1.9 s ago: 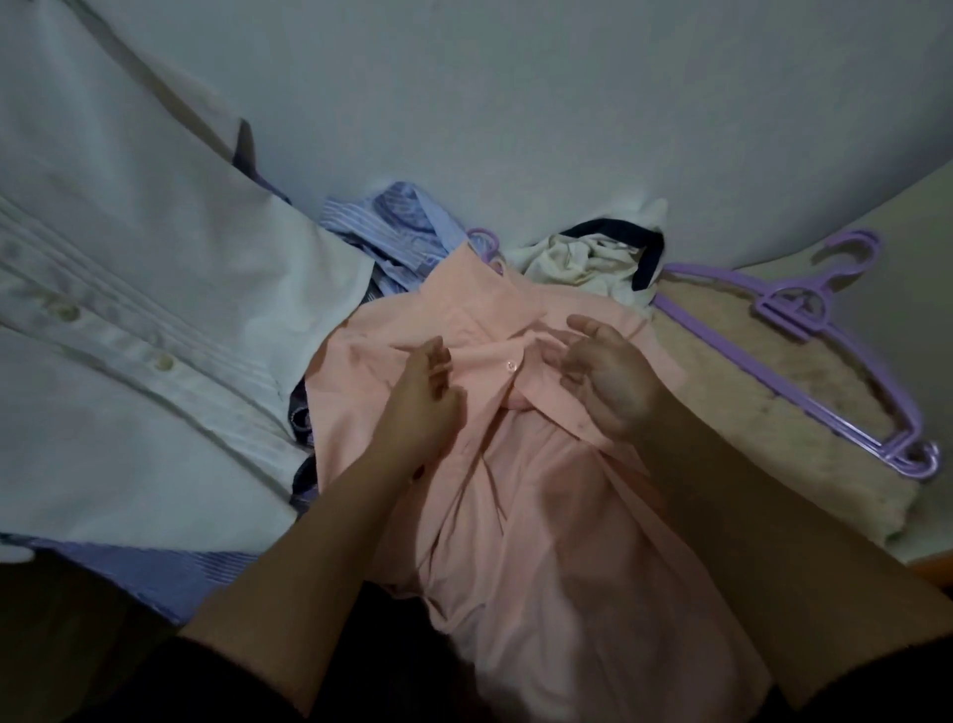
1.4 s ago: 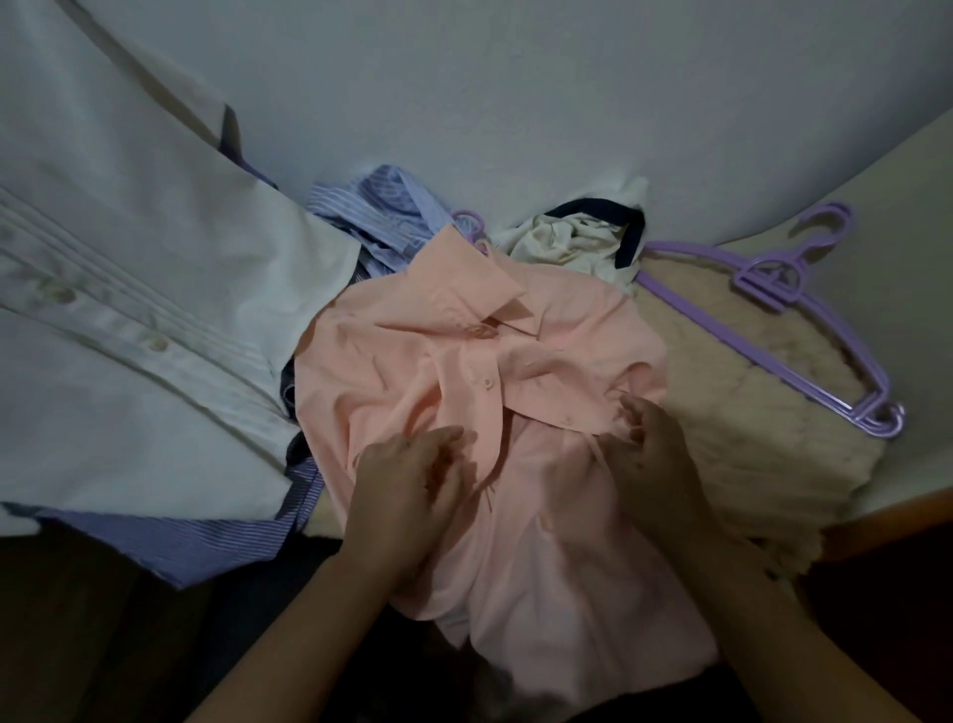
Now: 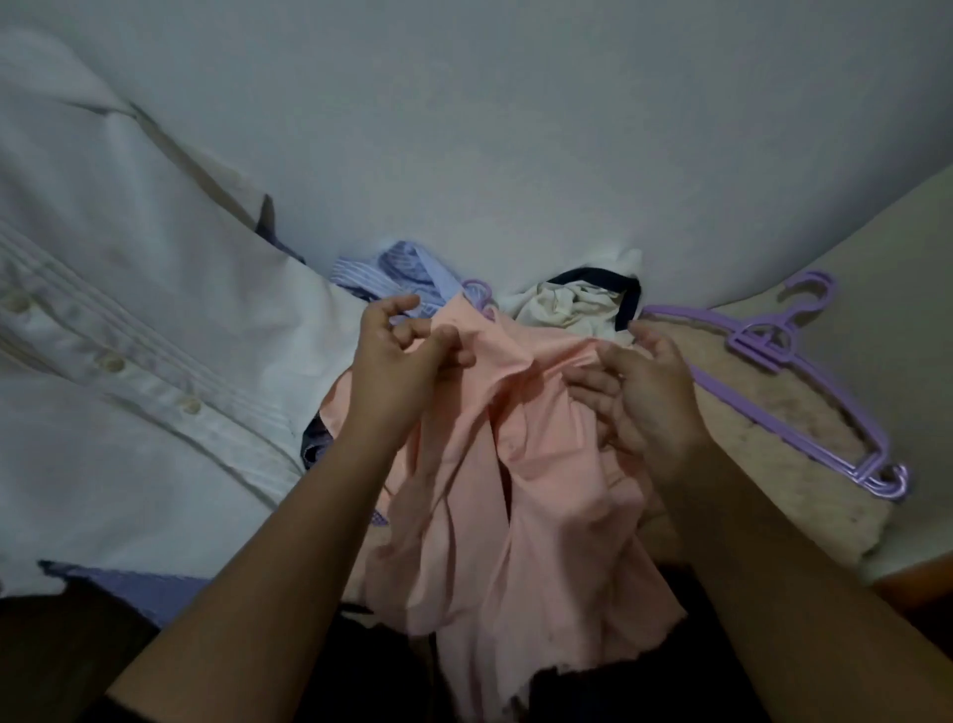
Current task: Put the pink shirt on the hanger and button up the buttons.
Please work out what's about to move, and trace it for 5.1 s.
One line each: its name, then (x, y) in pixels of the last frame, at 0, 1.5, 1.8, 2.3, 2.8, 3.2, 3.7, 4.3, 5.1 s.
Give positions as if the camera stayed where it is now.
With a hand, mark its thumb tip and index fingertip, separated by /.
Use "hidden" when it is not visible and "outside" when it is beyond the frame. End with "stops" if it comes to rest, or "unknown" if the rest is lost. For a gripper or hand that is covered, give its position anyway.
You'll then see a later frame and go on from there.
pink button-up shirt: (503, 470) (516, 462) (516, 458) (510, 459) (506, 458) (512, 459) (512, 452) (513, 462) (510, 475)
left hand: (445, 323)/(419, 300) (507, 446)/(499, 416) (521, 462)/(496, 424) (492, 458)/(487, 437) (505, 462)/(493, 434) (501, 457)/(491, 435) (508, 470)/(501, 448) (504, 462)/(490, 449) (501, 570)/(489, 520)
right hand: (602, 351)/(626, 324) (554, 434)/(546, 409) (552, 451)/(555, 425) (528, 453)/(534, 430) (518, 460)/(537, 429) (523, 460)/(542, 429) (514, 463)/(505, 446) (528, 463)/(518, 448) (526, 563)/(529, 515)

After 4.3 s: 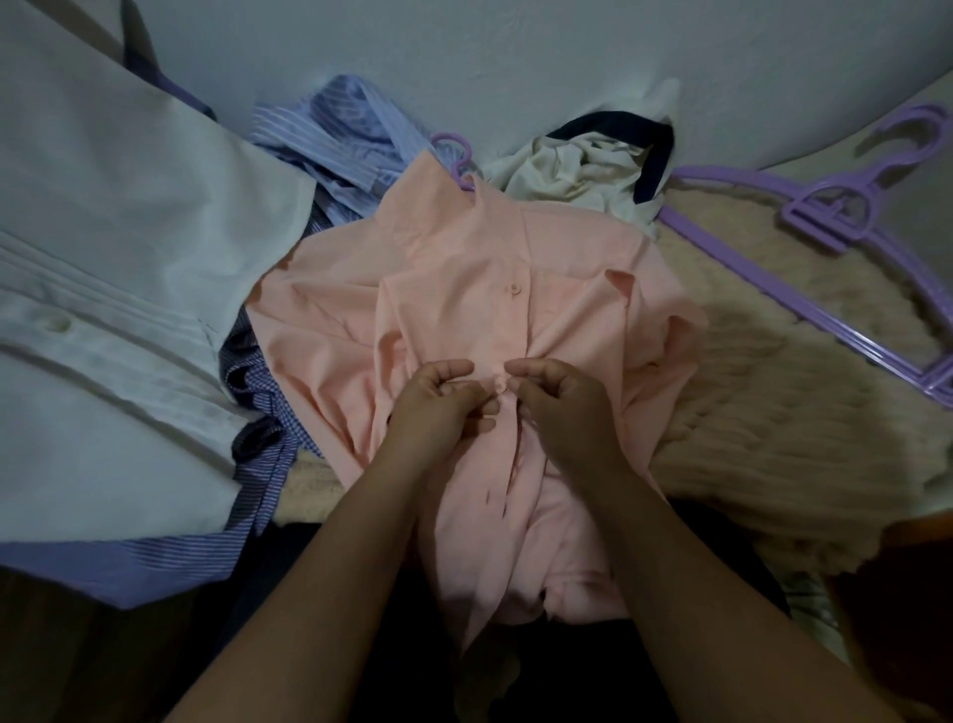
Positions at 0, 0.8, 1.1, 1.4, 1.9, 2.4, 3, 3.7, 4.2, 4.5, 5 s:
pink button-up shirt: (499, 380) (495, 398) (489, 400) (486, 408) (487, 407) (489, 409) (487, 406) (490, 429) (493, 418) (492, 393) (492, 415)
left hand: (488, 382)/(470, 365) (484, 509)/(469, 451) (448, 485)/(440, 464) (453, 485)/(446, 462) (473, 499)/(471, 473) (493, 515)/(466, 474) (477, 505)/(456, 472) (436, 450)/(406, 392) (461, 332)/(434, 272) (451, 292)/(436, 235) (441, 308)/(425, 270)
right hand: (518, 381)/(506, 363) (514, 498)/(519, 443) (513, 501)/(506, 448) (515, 497)/(531, 452) (504, 501)/(519, 471) (507, 506)/(481, 493) (513, 502)/(494, 483) (564, 470)/(564, 423) (563, 350)/(560, 317) (554, 307)/(555, 255) (534, 320)/(544, 289)

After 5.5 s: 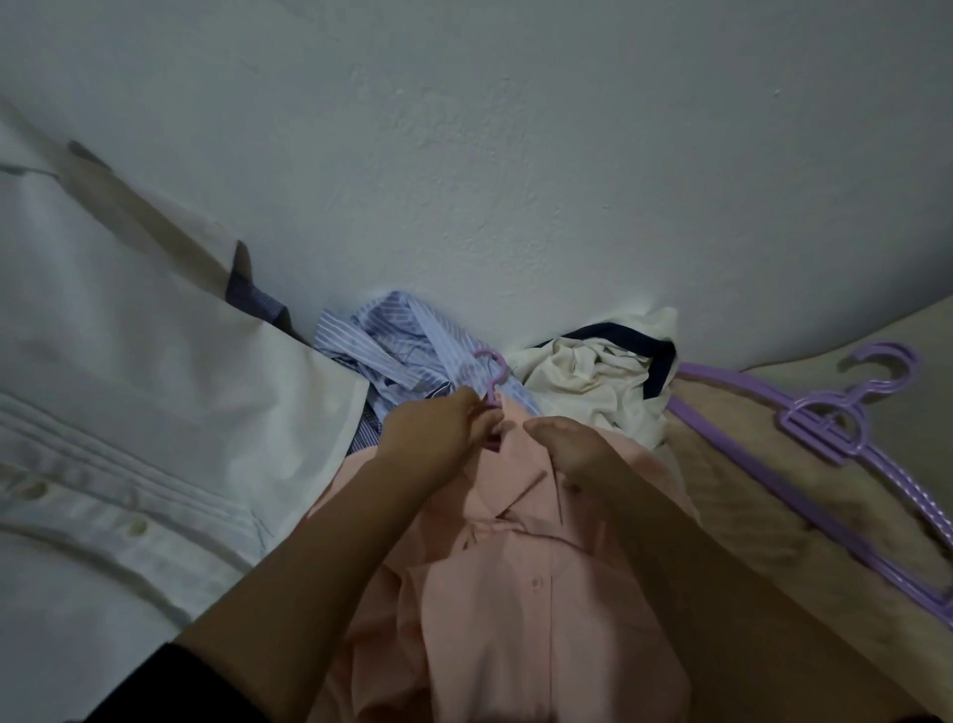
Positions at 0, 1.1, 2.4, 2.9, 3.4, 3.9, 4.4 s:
pink button-up shirt: (514, 596) (519, 682) (540, 655) (600, 577) hidden hidden hidden
purple plastic hanger: (493, 388) (524, 504) (531, 405) (631, 138) hidden hidden hidden
left hand: (495, 409)/(467, 403) (410, 546)/(446, 471) (518, 422)/(521, 337) (602, 227)/outside unknown
right hand: (523, 424)/(519, 435) (595, 484)/(578, 452) (550, 261)/(530, 270) unknown

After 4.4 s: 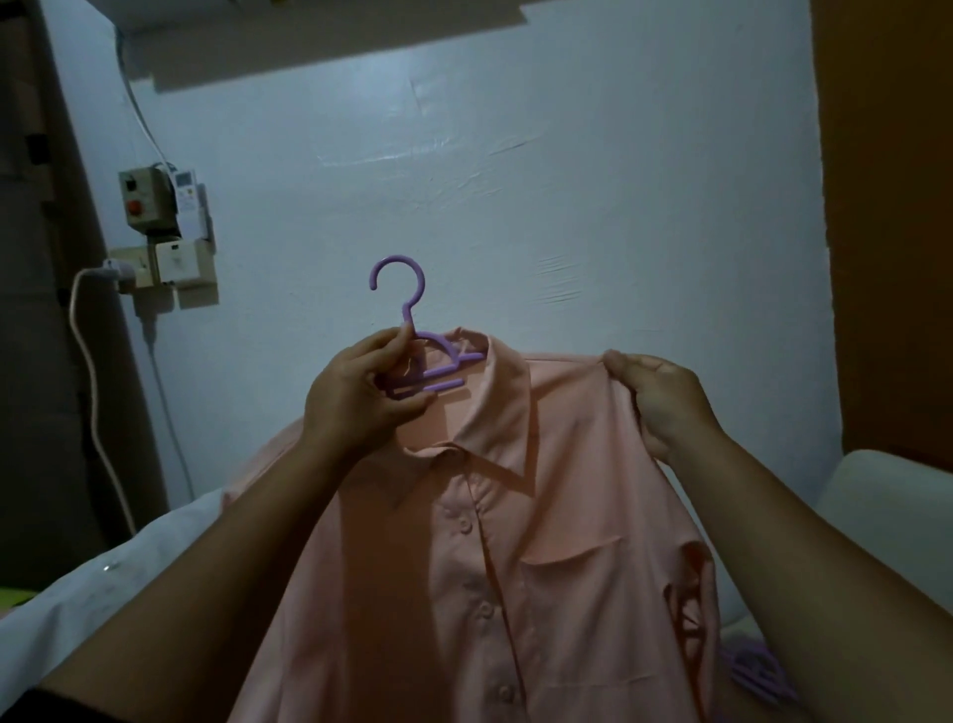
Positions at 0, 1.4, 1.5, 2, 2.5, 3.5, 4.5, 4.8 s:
pink button-up shirt: (484, 566) (446, 553) (439, 551) (402, 551) (325, 574) (141, 692) outside outside
purple plastic hanger: (429, 364) (423, 370) (419, 372) (368, 369) (286, 380) (66, 555) (43, 574) (43, 574)
left hand: (429, 398)/(413, 322) (317, 411)/(326, 394) (309, 405)/(318, 402) (362, 393)/(345, 342) (282, 419)/(272, 359) (71, 561)/(69, 543) (302, 582)/(293, 548) (415, 606)/(402, 565)
right hand: (596, 356)/(599, 362) (449, 392)/(440, 327) (445, 394)/(437, 331) (395, 392)/(388, 327) (306, 397)/(324, 326) (156, 568)/(187, 529) (344, 606)/(370, 558) (453, 623)/(477, 574)

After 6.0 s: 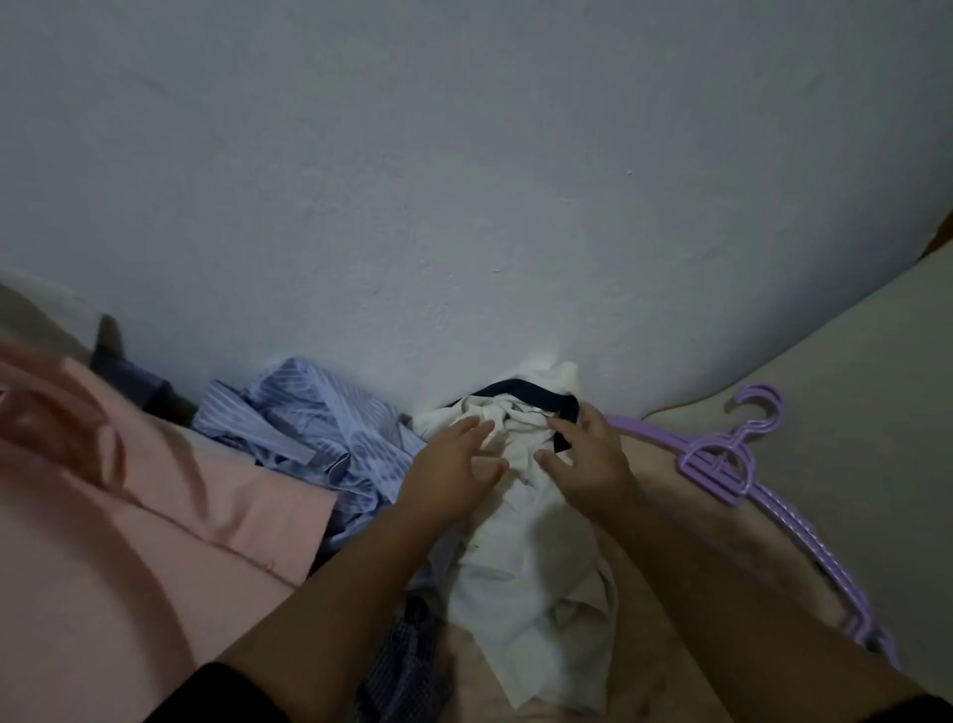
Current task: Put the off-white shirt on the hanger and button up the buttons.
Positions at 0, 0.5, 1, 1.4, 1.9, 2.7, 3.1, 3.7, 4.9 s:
off-white shirt with navy collar band: (529, 544) (532, 546) (538, 572) (573, 634) outside hidden hidden hidden hidden
left hand: (504, 456)/(490, 414) (509, 431)/(503, 398) (506, 430)/(521, 422) (507, 403)/(480, 370) (600, 428)/(728, 505) unknown
right hand: (537, 450)/(549, 416) (534, 421)/(527, 420) (554, 442)/(538, 430) (637, 393)/(602, 408) unknown

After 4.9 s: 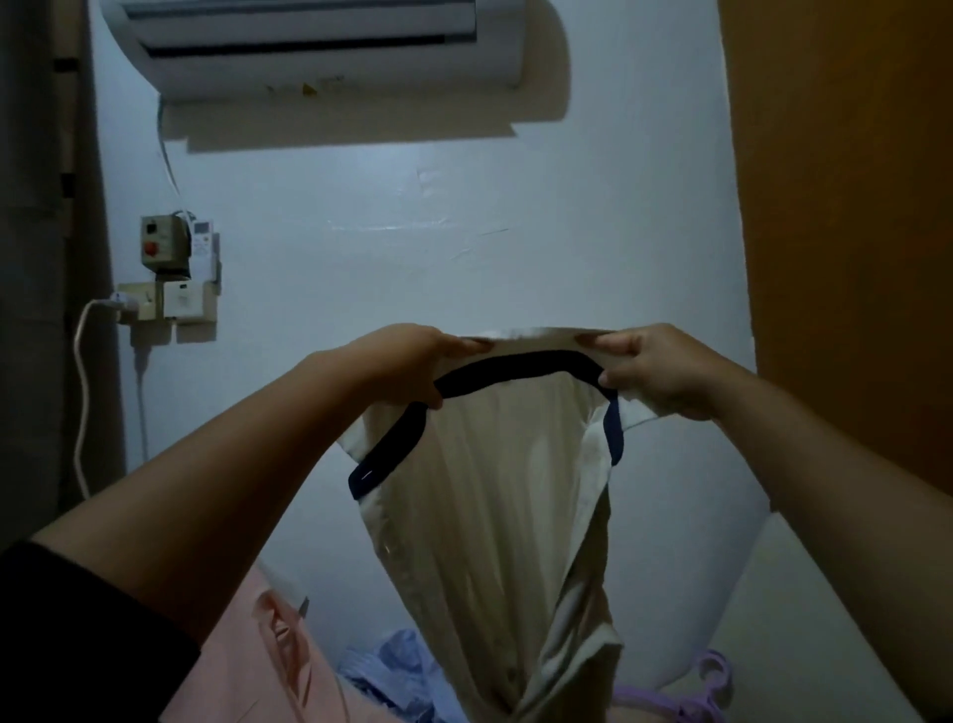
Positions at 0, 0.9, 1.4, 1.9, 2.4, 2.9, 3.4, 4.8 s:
off-white shirt with navy collar band: (506, 529) (446, 606) outside outside outside outside outside outside
purple plastic hanger: (692, 708) (692, 708) (692, 708) (692, 708) (692, 708) outside (636, 706) outside
left hand: (436, 398)/(491, 333) (367, 468)/(421, 403) (418, 676)/(458, 621) outside outside outside outside outside/(477, 701)
right hand: (604, 384)/(586, 345) (556, 431)/(522, 401) (571, 654)/(553, 641) outside outside outside outside outside

